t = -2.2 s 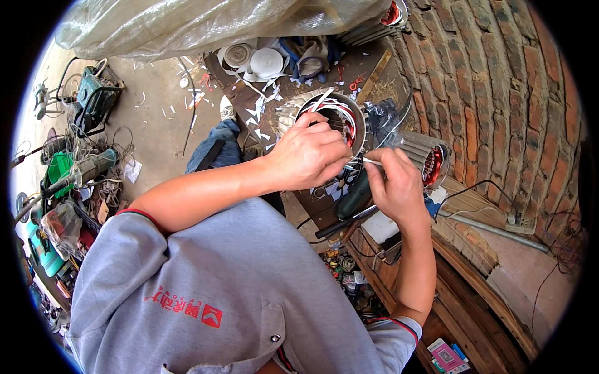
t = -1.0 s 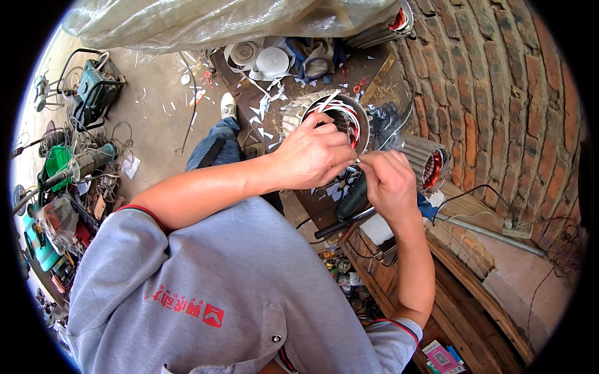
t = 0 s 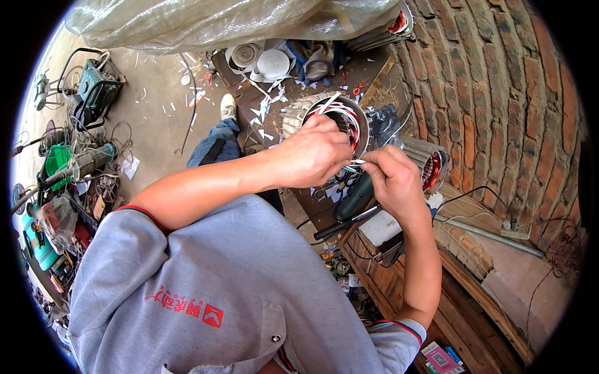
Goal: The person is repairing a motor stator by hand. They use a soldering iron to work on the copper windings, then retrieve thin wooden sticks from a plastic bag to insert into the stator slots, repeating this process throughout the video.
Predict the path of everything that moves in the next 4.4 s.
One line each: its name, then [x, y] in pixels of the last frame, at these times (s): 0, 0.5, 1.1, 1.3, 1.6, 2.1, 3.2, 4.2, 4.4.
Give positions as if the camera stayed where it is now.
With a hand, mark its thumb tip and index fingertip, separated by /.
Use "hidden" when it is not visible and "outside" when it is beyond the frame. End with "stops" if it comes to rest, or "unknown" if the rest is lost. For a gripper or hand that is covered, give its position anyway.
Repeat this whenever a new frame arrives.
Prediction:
short white stick-like sleeve: [358, 162] [355, 161] [354, 163] [351, 161] [345, 160] [341, 162] [329, 160] hidden hidden
left hand: [341, 166]/[344, 159] [335, 164]/[338, 155] [337, 166]/[339, 160] [337, 166]/[339, 158] [320, 158]/[323, 150] [321, 162]/[324, 157] [317, 165]/[325, 156] [333, 165]/[337, 158] [332, 168]/[335, 159]
right hand: [366, 164]/[367, 159] [369, 166]/[371, 158] [364, 171]/[365, 162] [358, 169]/[359, 161] [359, 165]/[362, 159] [351, 170]/[354, 165] [341, 165]/[343, 162] [342, 187]/[349, 182] [340, 185]/[348, 182]

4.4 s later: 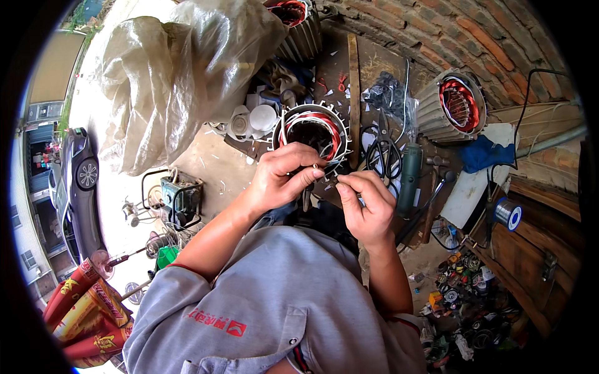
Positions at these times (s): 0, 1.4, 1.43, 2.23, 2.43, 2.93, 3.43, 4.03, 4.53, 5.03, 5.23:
white woven plastic sack: [183, 79] [183, 79] [183, 79] [207, 99] [209, 94] [217, 96] [207, 92] [213, 97] [226, 95] [214, 97] [217, 95]
bundle of thin wooden strips: hidden [120, 108] [120, 108] [143, 98] [164, 102] [163, 108] [165, 97] [166, 99] [187, 88] [171, 94] [168, 93]
left hand: [322, 172]/[322, 163] [180, 184]/[188, 160] [161, 171]/[167, 152] [186, 115]/[197, 99] [184, 108]/[194, 81] [195, 88]/[201, 67] [176, 69]/[188, 57] [197, 90]/[204, 64] [211, 92]/[214, 70] [192, 71]/[208, 57] [189, 70]/[207, 56]
right hand: [340, 183]/[345, 177] [380, 156]/[379, 152] [379, 152]/[379, 148] [233, 99]/[236, 85] [236, 115]/[250, 101] [235, 112]/[239, 85] [234, 127]/[242, 112] [216, 72]/[224, 49] [232, 48]/[241, 36] [228, 132]/[249, 119] [217, 104]/[216, 82]

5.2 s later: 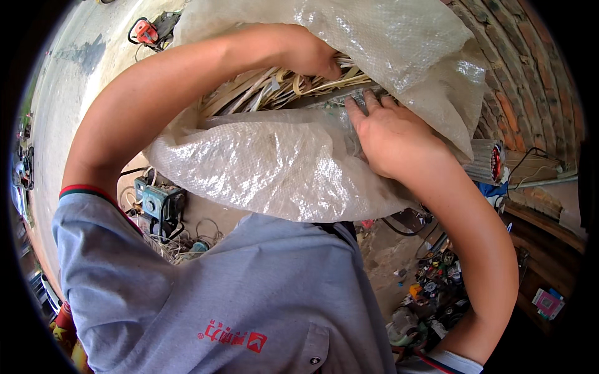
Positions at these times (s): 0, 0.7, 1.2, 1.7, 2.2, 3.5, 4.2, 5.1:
white woven plastic sack: [323, 108] [331, 116] [338, 119] [336, 124] [344, 134] [351, 123] [334, 125] [333, 114]
bundle of thin wooden strips: [285, 89] [280, 85] [293, 87] [305, 86] [310, 95] [301, 105] [300, 104] [282, 106]
left hand: [342, 76]/[350, 63] [327, 68]/[334, 50] [344, 73]/[350, 56] [355, 77]/[367, 56] [351, 81]/[362, 69] [346, 74]/[364, 69] [342, 93]/[365, 77] [338, 82]/[360, 68]
right hand: [376, 136]/[361, 104] [397, 188]/[394, 169] [432, 185]/[432, 173] [391, 113]/[396, 106] [445, 145]/[442, 128] [452, 191]/[444, 170] [416, 102]/[411, 87] [386, 124]/[382, 117]

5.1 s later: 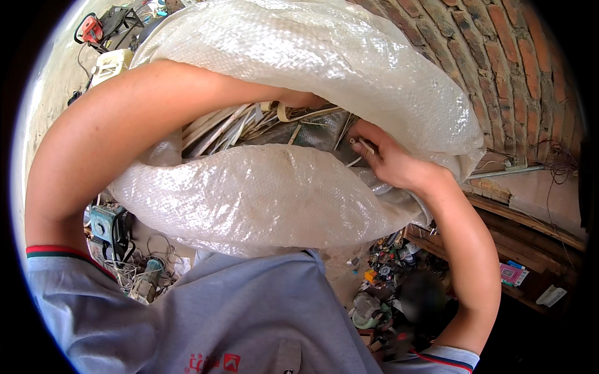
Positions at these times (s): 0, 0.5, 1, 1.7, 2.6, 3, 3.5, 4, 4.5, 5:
white woven plastic sack: [304, 131] [309, 129] [307, 127] [416, 186] stops
bundle of thin wooden strips: [253, 120] [256, 117] [245, 140] [380, 188] stops
short white stick-like sleeve: hidden hidden hidden [399, 201] [378, 210] [379, 209] [384, 206] [385, 205] [390, 205] [390, 202]
short white stick-like sleeve: [365, 146] [352, 149] [378, 301] [409, 224] [403, 205] [401, 206] [412, 202] [406, 204] stops
left hand: [318, 102]/[340, 89] [316, 103]/[337, 85] [309, 122]/[301, 102] [397, 209]/[392, 197] [385, 215]/[382, 213] [384, 212]/[383, 210] [389, 211]/[387, 208] [390, 211]/[388, 207] [392, 211]/[393, 206] [386, 211]/[386, 206]
right hand: [359, 146]/[355, 138] [344, 160]/[349, 147] [367, 291]/[386, 279] [410, 227]/[410, 221] [400, 208]/[401, 197] [400, 206]/[401, 204] [414, 205]/[413, 198] [411, 205]/[411, 201] [410, 204]/[408, 201] [406, 206]/[405, 202]

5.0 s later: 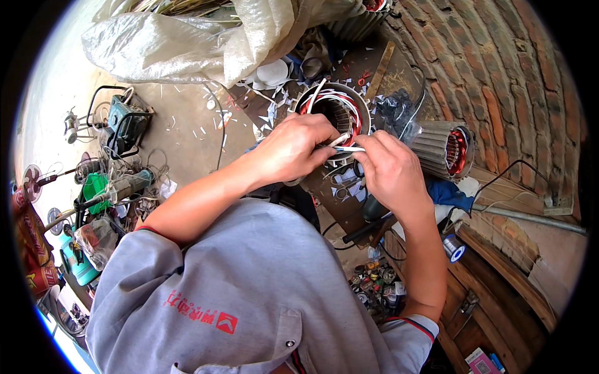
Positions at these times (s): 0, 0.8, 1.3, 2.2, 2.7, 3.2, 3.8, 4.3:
short white stick-like sleeve: [338, 140] [344, 143] [344, 141] [322, 147] [329, 143] [334, 137] [341, 132] [351, 125]
short white stick-like sleeve: [352, 150] [338, 150] [337, 149] [336, 160] [353, 151] [360, 139] [354, 143] [354, 124]
left hand: [329, 153]/[330, 143] [324, 157]/[332, 143] [320, 155]/[328, 142] [328, 157]/[330, 151] [338, 156]/[335, 148] [354, 145]/[352, 143] [335, 147]/[328, 138] [333, 150]/[329, 145]
right hand: [359, 152]/[358, 144] [353, 156]/[356, 155] [350, 153]/[351, 149] [333, 159]/[342, 153] [347, 148]/[350, 146] [367, 138]/[359, 136] [350, 150]/[350, 145] [348, 133]/[350, 138]

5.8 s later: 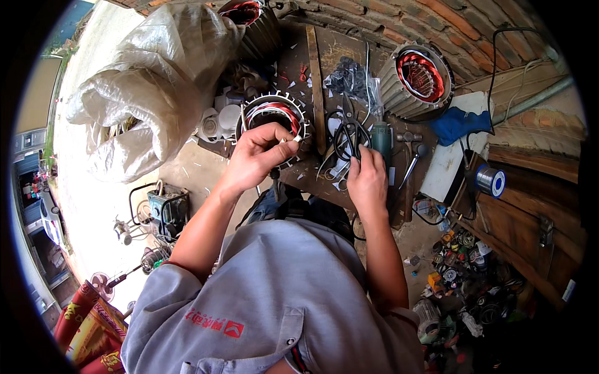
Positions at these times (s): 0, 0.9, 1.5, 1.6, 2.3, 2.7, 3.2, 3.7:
white woven plastic sack: [150, 98] [150, 98] [150, 98] [150, 98] [150, 98] [150, 98] [145, 104] [177, 92]
bundle of thin wooden strips: [122, 125] [122, 125] [122, 125] [122, 125] [122, 125] [122, 125] [111, 109] [140, 93]
short white stick-like sleeve: [284, 141] [305, 135] [313, 132] [314, 131] [304, 131] [280, 136] hidden hidden
short white stick-like sleeve: [296, 139] [314, 136] [319, 131] [320, 131] [309, 133] [285, 140] hidden hidden
large black-handled scissors: [349, 129] [380, 156] [345, 163] [345, 163] [370, 146] [358, 137] hidden hidden
left hand: [293, 146]/[293, 148] [307, 140]/[308, 146] [314, 140]/[313, 139] [314, 140]/[313, 140] [312, 142]/[305, 130] [289, 179]/[278, 148] [157, 110]/[160, 100] [166, 90]/[166, 57]
right hand: [354, 159]/[361, 147] [350, 176]/[357, 148] [334, 181]/[334, 152] [333, 179]/[334, 154] [357, 136]/[368, 127] [356, 146]/[365, 134] [153, 152]/[150, 147] [196, 89]/[208, 87]

